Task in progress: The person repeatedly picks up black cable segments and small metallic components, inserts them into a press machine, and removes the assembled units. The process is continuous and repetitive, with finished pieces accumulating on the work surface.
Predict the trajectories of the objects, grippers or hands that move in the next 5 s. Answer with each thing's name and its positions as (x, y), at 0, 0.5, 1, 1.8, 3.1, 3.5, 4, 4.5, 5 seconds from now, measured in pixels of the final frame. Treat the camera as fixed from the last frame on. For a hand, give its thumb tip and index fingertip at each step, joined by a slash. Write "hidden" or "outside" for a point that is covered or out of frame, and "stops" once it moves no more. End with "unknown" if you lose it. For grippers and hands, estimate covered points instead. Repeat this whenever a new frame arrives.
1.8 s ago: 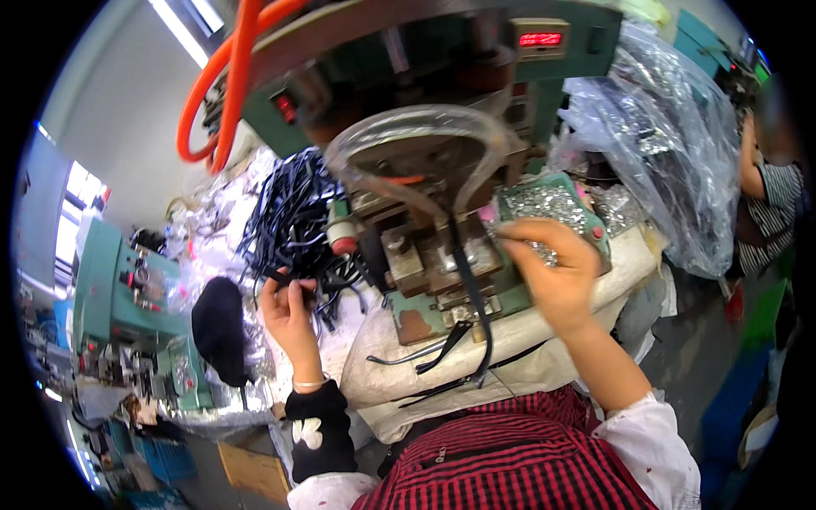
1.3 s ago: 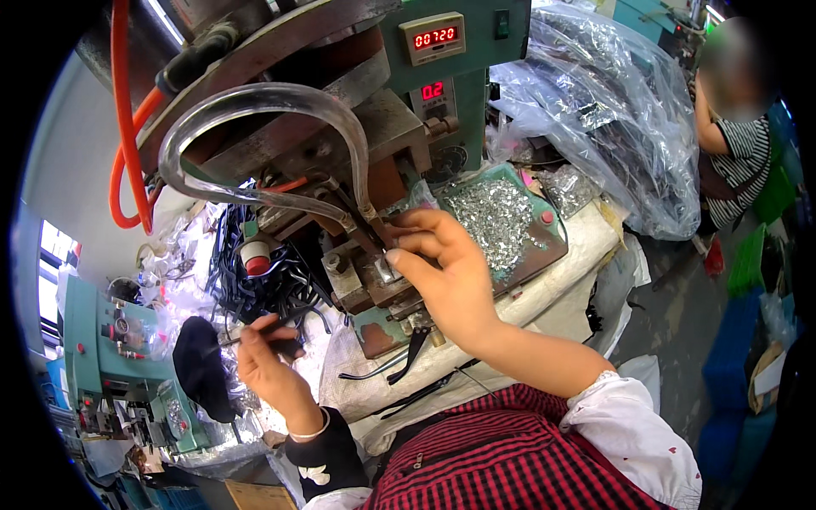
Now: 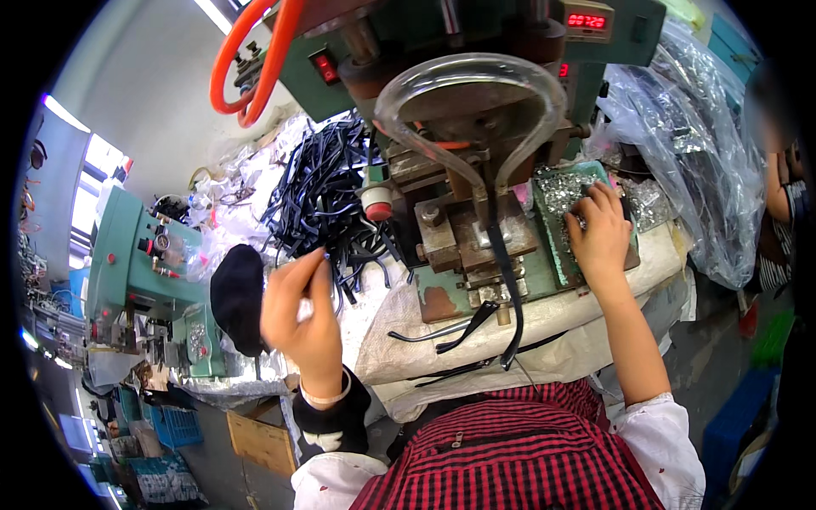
black curved plastic strip: hidden (351, 261) (324, 267) (489, 295) (483, 299) (489, 280) (472, 368) stops
black curved plastic strip: hidden hidden hidden hidden (314, 285) (312, 286) (465, 289) (488, 298) (512, 289)
left hand: (318, 264)/(319, 254) (356, 262)/(352, 260) (330, 247)/(311, 220) (514, 286)/(513, 284) (317, 298)/(311, 294) (335, 270)/(334, 263) (493, 295)/(492, 288) (511, 286)/(516, 282) (304, 273)/(300, 269)
right hand: (573, 217)/(581, 212) (602, 205)/(598, 201) (492, 221)/(496, 194) (584, 215)/(592, 210) (594, 213)/(593, 200) (490, 227)/(492, 198) (556, 220)/(565, 195) (554, 228)/(558, 218) (584, 200)/(583, 190)

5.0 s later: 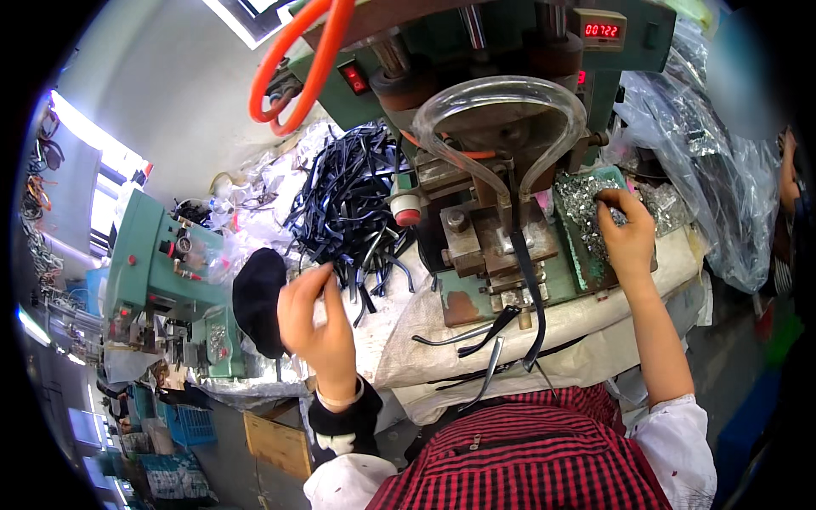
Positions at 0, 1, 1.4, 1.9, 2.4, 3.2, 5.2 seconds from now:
black curved plastic strip: hidden (348, 286) (505, 300) (527, 303) (528, 294) (528, 294) hidden
black curved plastic strip: hidden hidden hidden hidden hidden (362, 266) (531, 298)
left hand: (331, 277)/(328, 272) (378, 257)/(376, 246) (507, 291)/(508, 285) (528, 286)/(533, 281) (371, 275)/(374, 267) (374, 257)/(379, 258) (349, 278)/(341, 280)
right hand: (602, 206)/(601, 196) (510, 225)/(517, 199) (583, 229)/(588, 206) (568, 207)/(573, 200) (597, 206)/(597, 194) (515, 226)/(522, 201) (602, 226)/(601, 216)

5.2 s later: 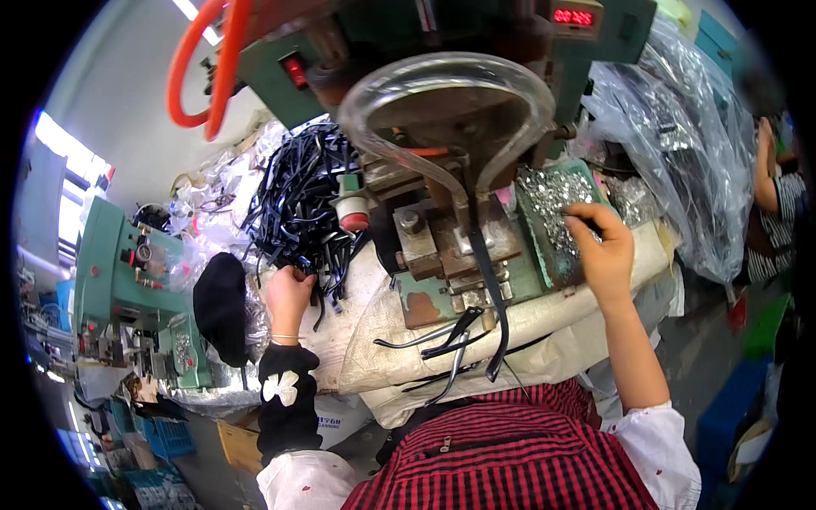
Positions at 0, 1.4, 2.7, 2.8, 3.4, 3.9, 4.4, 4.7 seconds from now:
black curved plastic strip: (310, 283) (500, 289) (482, 294) (482, 294) hidden hidden hidden hidden
black curved plastic strip: hidden hidden (308, 259) (303, 261) (481, 297) (443, 274) stops
left hand: (308, 281)/(299, 283) (497, 298)/(501, 290) (327, 263)/(323, 259) (324, 262)/(322, 256) (495, 300)/(491, 299) (383, 327)/(384, 309) (336, 258)/(339, 246) (332, 253)/(324, 239)
right hand: (568, 222)/(567, 212) (590, 184)/(589, 181) (477, 221)/(489, 195) (480, 221)/(492, 194) (549, 221)/(556, 201) (551, 215)/(556, 215) (579, 223)/(580, 213) (516, 226)/(515, 214)

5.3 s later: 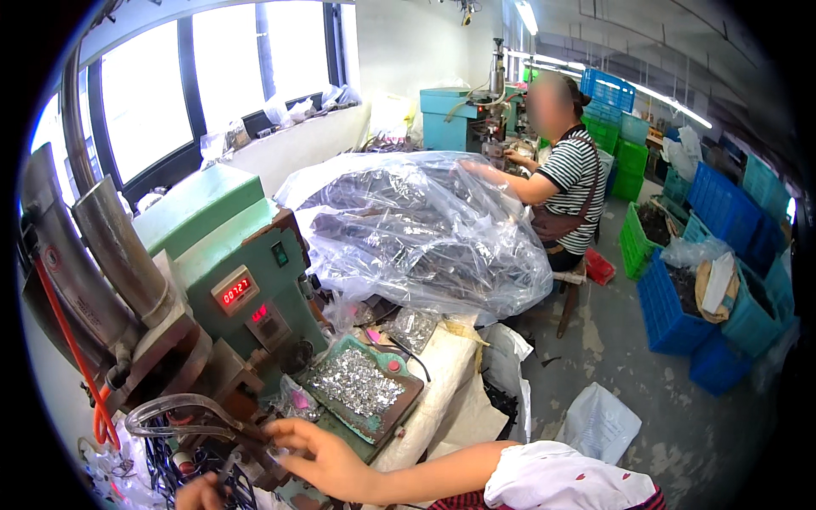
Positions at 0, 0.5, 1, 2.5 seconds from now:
black curved plastic strip: (226, 472) (313, 479) (317, 486) hidden
left hand: (218, 480)/(215, 475) (330, 475)/(323, 471) (300, 503)/(290, 495) (224, 495)/(235, 493)
right hand: (281, 458)/(268, 427) (355, 386)/(357, 378) (357, 378)/(356, 368) (307, 455)/(290, 421)

